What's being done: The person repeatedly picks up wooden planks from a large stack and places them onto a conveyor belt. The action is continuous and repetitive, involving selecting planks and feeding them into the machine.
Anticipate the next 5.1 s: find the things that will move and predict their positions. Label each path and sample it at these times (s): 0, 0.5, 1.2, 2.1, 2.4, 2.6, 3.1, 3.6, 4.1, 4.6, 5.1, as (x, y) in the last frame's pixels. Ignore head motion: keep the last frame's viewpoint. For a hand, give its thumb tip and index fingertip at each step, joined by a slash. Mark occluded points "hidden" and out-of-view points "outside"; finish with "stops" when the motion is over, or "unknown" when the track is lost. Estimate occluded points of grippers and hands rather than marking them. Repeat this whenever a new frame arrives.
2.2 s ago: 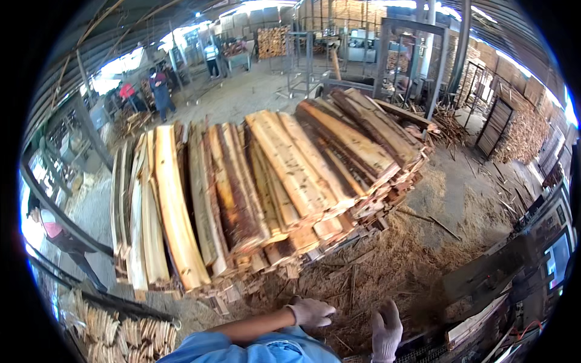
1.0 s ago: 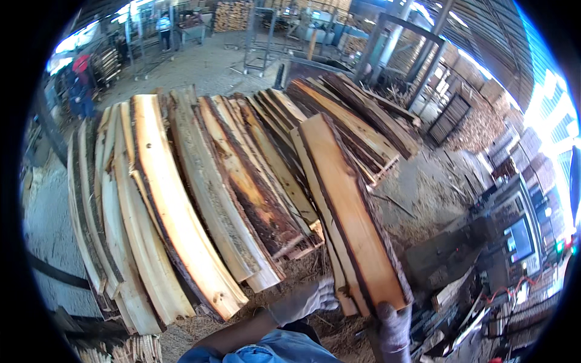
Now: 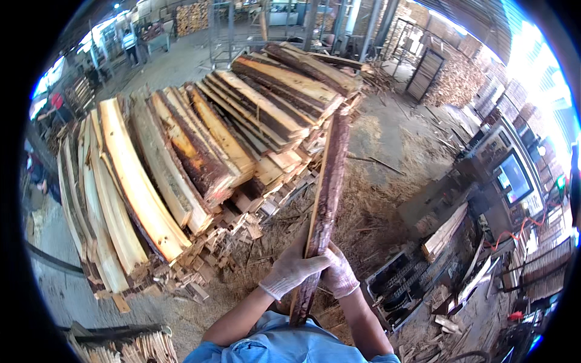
bundle of orange-faced bark-edged planks: (324, 204) (345, 213) (334, 201) (356, 228) (381, 251) (379, 283) (442, 283) (448, 228) (447, 225) (448, 231) (448, 231)
left hand: (333, 260)/(317, 220) (328, 259)/(336, 248) (322, 245)/(330, 234) (342, 227)/(339, 232) (341, 267)/(346, 244) (352, 285)/(363, 266) (428, 298)/(447, 285) (281, 292)/(278, 285) (309, 292)/(300, 287) (308, 286)/(302, 276) (268, 287)/(265, 273)
right hand: (324, 248)/(310, 235) (328, 254)/(343, 240) (346, 230)/(354, 227) (390, 204)/(382, 206) (372, 287)/(374, 275) (377, 302)/(406, 272) (424, 305)/(424, 307) (442, 224)/(444, 236) (438, 224)/(454, 227) (444, 240)/(452, 237) (302, 212)/(314, 167)

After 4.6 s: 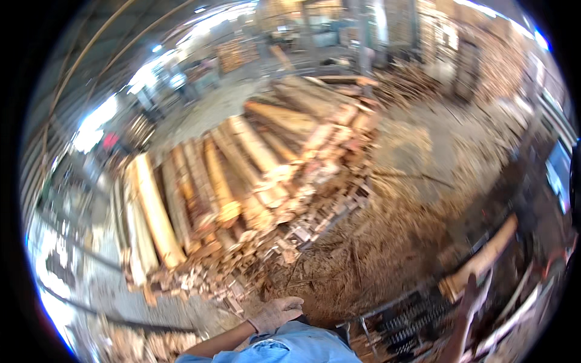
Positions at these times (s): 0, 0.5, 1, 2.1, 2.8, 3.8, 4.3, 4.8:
bundle of pale knotty planks: (254, 145) (254, 145) (250, 147) (282, 222) (277, 230) (283, 227) (294, 221) (302, 235)
left hand: (299, 313)/(301, 303) (260, 306)/(262, 294) (244, 314)/(247, 305) (282, 250)/(296, 249) (286, 258)/(297, 258) (293, 256)/(301, 254) (288, 248)/(302, 241) (284, 244)/(286, 228)
right hand: (476, 274)/(489, 268) (278, 245)/(280, 205) (280, 187)/(269, 157) (292, 278)/(323, 240) (326, 265)/(334, 262) (324, 264)/(333, 259) (283, 268)/(317, 236) (303, 274)/(306, 256)

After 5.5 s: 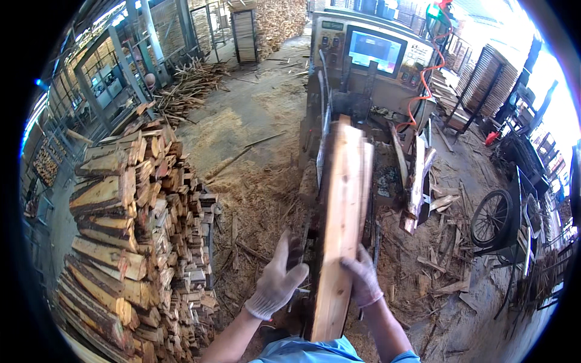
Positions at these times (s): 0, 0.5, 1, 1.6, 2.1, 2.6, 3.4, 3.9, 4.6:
bundle of pale knotty planks: (343, 227) (347, 165) (339, 166) (335, 162) stops
pair of long bright yellow planks: outside outside outside outside outside hidden (126, 330) (205, 301) (219, 275)
left hand: (306, 266)/(287, 235) (241, 338)/(237, 334) (250, 344)/(248, 341) (237, 341)/(238, 335) outside/(225, 362) outside outside/(186, 358) (236, 339)/(219, 312) (250, 317)/(206, 296)
right hand: (341, 257)/(345, 242) (353, 153)/(346, 160) (338, 152)/(350, 155) (335, 184)/(350, 159) outside/(174, 361) outside outside/(181, 334) (226, 324)/(213, 310) (241, 284)/(239, 273)

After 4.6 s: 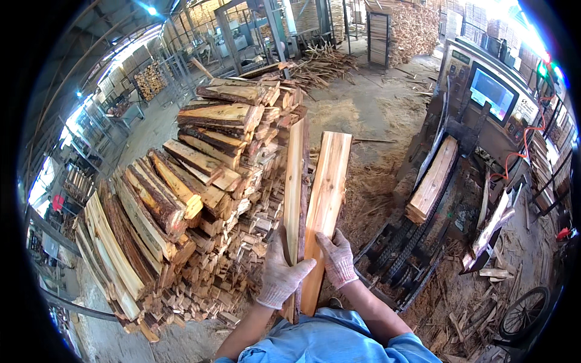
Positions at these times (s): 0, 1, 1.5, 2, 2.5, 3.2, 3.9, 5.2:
pair of long bright yellow planks: (310, 213) (314, 207) (326, 202) (426, 207) (419, 191) (449, 186) (435, 181) (435, 181)
tan plank with bark edge: (113, 247) (113, 247) (113, 247) (113, 247) (113, 247) (113, 247) (113, 247) (123, 238)
left hand: (313, 260)/(285, 227) (285, 254)/(289, 240) (326, 257)/(320, 244) (305, 261)/(301, 241) (369, 271)/(378, 234) (276, 290)/(272, 278) (242, 304)/(239, 295) (147, 312)/(141, 308)
right hand: (318, 234)/(319, 227) (334, 223)/(327, 223) (328, 230)/(323, 219) (417, 222)/(421, 213) (388, 234)/(401, 222) (452, 182)/(450, 185) (414, 199)/(425, 187) (144, 253)/(142, 242)

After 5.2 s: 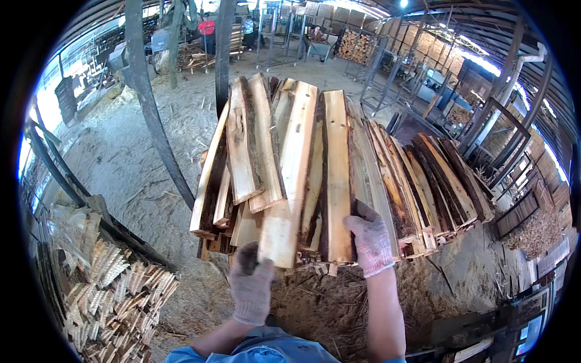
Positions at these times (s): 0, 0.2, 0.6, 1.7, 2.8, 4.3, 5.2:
whitish plank: (290, 172) (320, 174) (311, 173) (428, 204) hidden hidden hidden
tan plank with bark edge: (338, 177) (342, 178) (357, 180) (444, 223) hidden hidden hidden
pair of grey bark-edged planks: (252, 143) (252, 143) (252, 143) (252, 143) (252, 143) (345, 163) (496, 342)
narrow tan plank: (280, 118) (280, 118) (280, 118) (280, 118) (280, 118) (251, 149) (404, 177)
left hand: (272, 262)/(262, 245) (330, 274)/(317, 242) (314, 270)/(296, 239) (353, 328)/(349, 291) (317, 275)/(306, 249) (260, 190)/(253, 154) (362, 277)/(360, 250)
right hand: (347, 220)/(345, 202) (352, 224)/(357, 203) (366, 227)/(366, 208) (400, 278)/(418, 261) unknown

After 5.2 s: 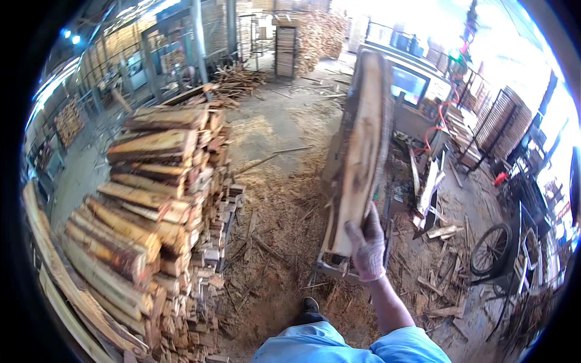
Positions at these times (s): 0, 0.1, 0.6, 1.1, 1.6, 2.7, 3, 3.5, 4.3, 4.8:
pair of grey bark-edged planks: (361, 154) (392, 166) (367, 167) stops
narrow tan plank: (68, 281) (105, 248) (260, 179) (414, 181) hidden hidden hidden hidden hidden hidden
bundle of golden planks with rough bark: (93, 309) (93, 309) (93, 309) (93, 309) (93, 309) (93, 307) (90, 306) (144, 331) (159, 331) (163, 332)
left hand: (156, 336)/(139, 319) (183, 317)/(167, 301) (268, 274)/(252, 256) (342, 250)/(324, 226) (177, 350)/(148, 339) outside/(131, 360) outside/(132, 359) outside/(185, 348) (187, 354)/(160, 326) (183, 349)/(164, 325)
right hand: (347, 223)/(363, 199) (377, 204)/(385, 191) (362, 186)/(375, 184) (408, 191)/(409, 186) (375, 199)/(377, 187) (112, 333)/(118, 301) (110, 331)/(118, 306) (197, 359)/(187, 329) (210, 356)/(201, 340) (207, 357)/(194, 329)

